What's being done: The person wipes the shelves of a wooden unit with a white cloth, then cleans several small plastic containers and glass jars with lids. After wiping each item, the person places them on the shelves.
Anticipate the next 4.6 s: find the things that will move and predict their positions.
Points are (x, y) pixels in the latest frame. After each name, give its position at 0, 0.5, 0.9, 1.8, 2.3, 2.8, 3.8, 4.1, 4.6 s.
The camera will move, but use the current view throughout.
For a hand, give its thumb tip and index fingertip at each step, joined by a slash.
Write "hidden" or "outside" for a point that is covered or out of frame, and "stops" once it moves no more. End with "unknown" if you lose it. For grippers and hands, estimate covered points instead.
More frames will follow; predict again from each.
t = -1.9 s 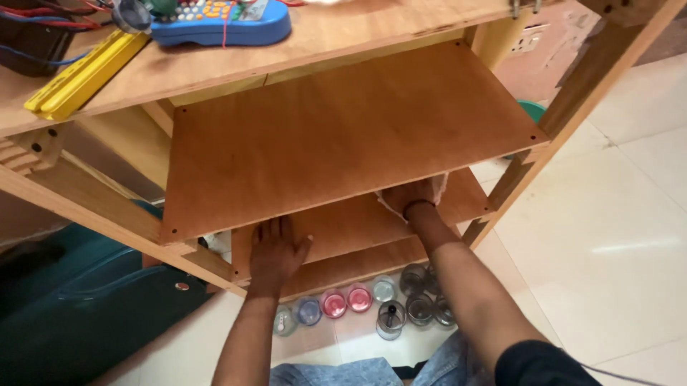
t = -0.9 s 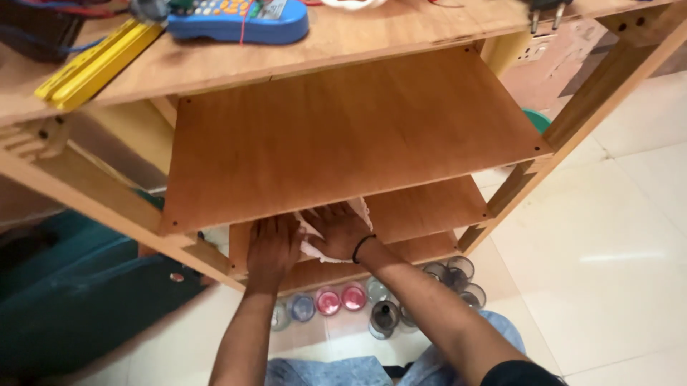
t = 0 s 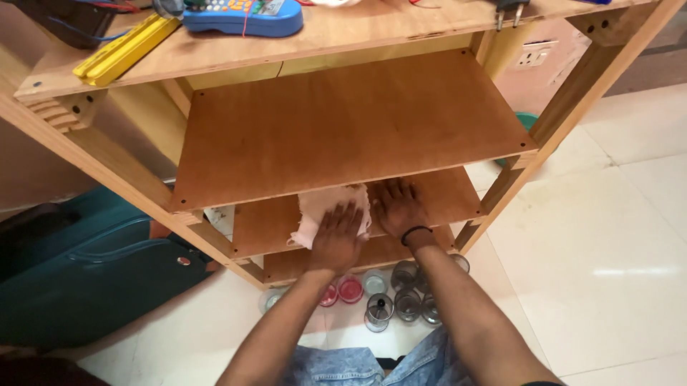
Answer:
white cloth: (327, 209) hidden hidden (272, 219) (282, 223) (243, 231) (398, 258) (464, 229) hidden
left hand: (365, 237)/(359, 209) (361, 166)/(349, 149) (307, 146)/(288, 133) (320, 220)/(299, 200) (324, 227)/(310, 204) (283, 236)/(262, 220) (319, 241)/(297, 222) (312, 258)/(290, 209) (307, 246)/(294, 206)
right hand: (376, 204)/(380, 184) (378, 201)/(382, 185) (377, 201)/(382, 186) (375, 200)/(381, 182) (377, 203)/(380, 187) (375, 202)/(378, 185) (420, 246)/(407, 242) (452, 223)/(457, 217) unknown

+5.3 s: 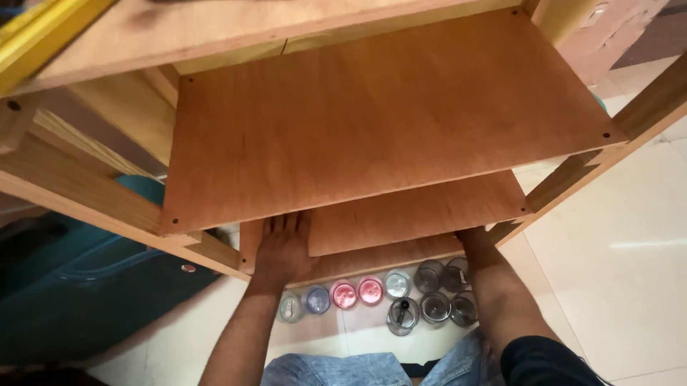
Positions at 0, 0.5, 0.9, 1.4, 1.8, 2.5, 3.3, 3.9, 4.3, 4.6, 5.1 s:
white cloth: hidden hidden hidden hidden hidden hidden hidden hidden hidden (391, 267) (381, 346)
left hand: (321, 249)/(304, 204) (329, 251)/(302, 204) (338, 260)/(308, 216) (338, 262)/(310, 212) (333, 262)/(310, 207) (334, 258)/(313, 207) (334, 258)/(310, 207) (334, 256)/(310, 209) (332, 258)/(310, 207) (332, 264)/(307, 214) (334, 265)/(300, 231)

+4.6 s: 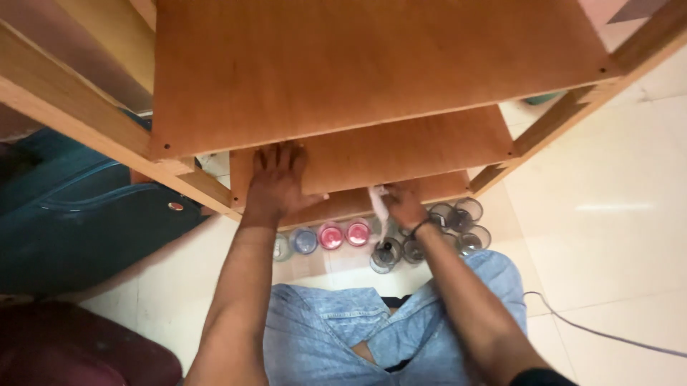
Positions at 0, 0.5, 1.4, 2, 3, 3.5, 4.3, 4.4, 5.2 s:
white cloth: (379, 209) (367, 278) (395, 319) (381, 319) (381, 319) (381, 319) (374, 325) (373, 325) (369, 247)
textured smoky clear jar: (385, 255) (385, 255) (389, 255) (367, 253) (348, 255) (344, 259) (342, 260) (342, 260) (350, 268)
round dark jar lid: hidden hidden hidden (388, 260) (391, 245) (391, 245) (391, 245) (391, 245) hidden
small black spoon: (386, 250) (386, 250) (391, 243) (371, 234) (357, 247) (365, 246) stops
left hand: (323, 197)/(299, 147) (325, 199)/(291, 164) (385, 310)/(379, 295) (352, 251)/(351, 251) (357, 253)/(328, 247) (361, 270)/(342, 246) (325, 266)/(329, 254) (321, 267)/(330, 256) (331, 268)/(343, 255)
right hand: (382, 195)/(380, 186) (373, 290)/(371, 282) (398, 272)/(391, 255) (400, 273)/(394, 262) (394, 283)/(396, 268) (387, 277)/(387, 264) (391, 336)/(383, 303) (393, 336)/(386, 312) (386, 298)/(375, 271)

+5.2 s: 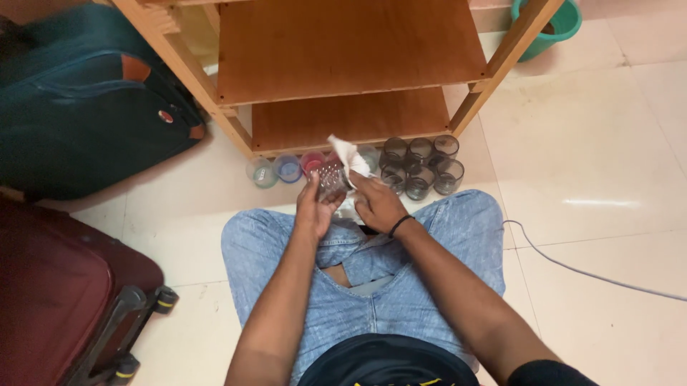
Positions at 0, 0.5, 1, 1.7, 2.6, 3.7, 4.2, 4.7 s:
white cloth: (350, 163) (358, 160) (359, 152) (359, 160) (356, 152) (364, 126) (345, 129) (386, 160)
textured smoky clear jar: (332, 180) (359, 165) (363, 159) (361, 166) (364, 154) (342, 147) (367, 156) (356, 181)
left hand: (313, 174)/(326, 170) (349, 158)/(354, 137) (345, 133)/(352, 131) (353, 137)/(356, 128) (339, 130)/(355, 124) (344, 147)/(358, 147) (342, 145)/(377, 157) (337, 163)/(357, 165)
right hand: (361, 201)/(353, 175) (352, 201)/(346, 175) (362, 188)/(354, 173) (343, 197)/(340, 171) (374, 186)/(374, 183) (338, 170)/(357, 133) (400, 120)/(365, 134) (395, 116)/(394, 135)

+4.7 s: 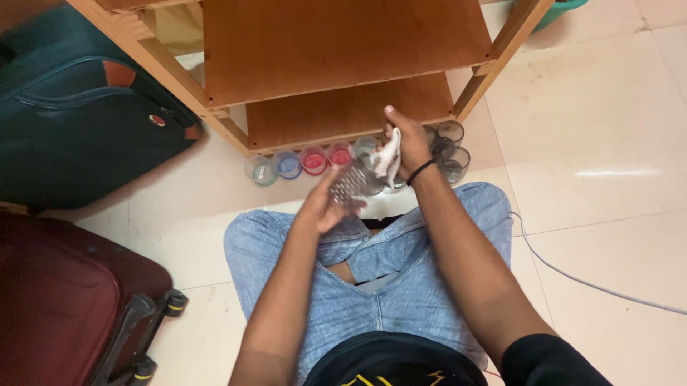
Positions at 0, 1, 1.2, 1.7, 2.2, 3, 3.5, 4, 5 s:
white cloth: (386, 158) (365, 210) (375, 213) stops
textured smoky clear jar: (355, 183) (343, 186) (356, 182) (370, 176) (370, 168) (369, 160) (374, 156) (382, 153) (379, 150)
round dark jar lid: hidden (375, 180) (375, 180) (375, 180) (375, 180) (375, 180) (375, 180) (375, 180) (348, 170)
small black spoon: hidden hidden hidden (350, 180) (338, 183) (347, 186) (363, 144) (388, 150) (386, 145)
left hand: (334, 167)/(355, 166) (355, 204)/(335, 179) (362, 203)/(348, 170) (348, 189)/(352, 183) (343, 202)/(344, 198) (347, 192)/(340, 194) (360, 151)/(360, 144) (351, 159)/(353, 159) (341, 179)/(338, 170)
right hand: (394, 112)/(394, 133) (360, 213)/(366, 190) (362, 200)/(367, 174) (364, 189)/(384, 171) (365, 181)/(377, 167) (365, 177)/(383, 147) (367, 174)/(385, 143) (374, 171)/(396, 145) (373, 169)/(395, 141)

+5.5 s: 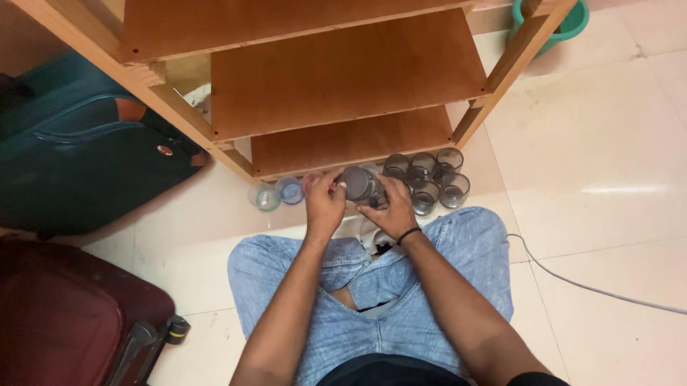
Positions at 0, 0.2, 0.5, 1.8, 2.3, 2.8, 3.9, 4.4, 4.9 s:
textured smoky clear jar: (368, 189) (367, 190) (369, 194) (372, 193) (373, 187) (346, 183) (335, 190) stops
round dark jar lid: (355, 182) (353, 181) (351, 180) (355, 171) (369, 160) (374, 182) (352, 201) stops
left hand: (343, 185)/(342, 167) (355, 187)/(343, 174) (360, 185)/(344, 176) (364, 172)/(360, 160) (354, 173)/(359, 154) (352, 195)/(336, 157) (326, 169)/(332, 171) (316, 165)/(331, 165) (321, 166)/(330, 163)
right hand: (360, 210)/(377, 175) (358, 211)/(376, 175) (358, 213)/(376, 174) (355, 214)/(384, 169) (368, 204)/(377, 171) (369, 198)/(372, 165) (356, 219)/(334, 201) stops

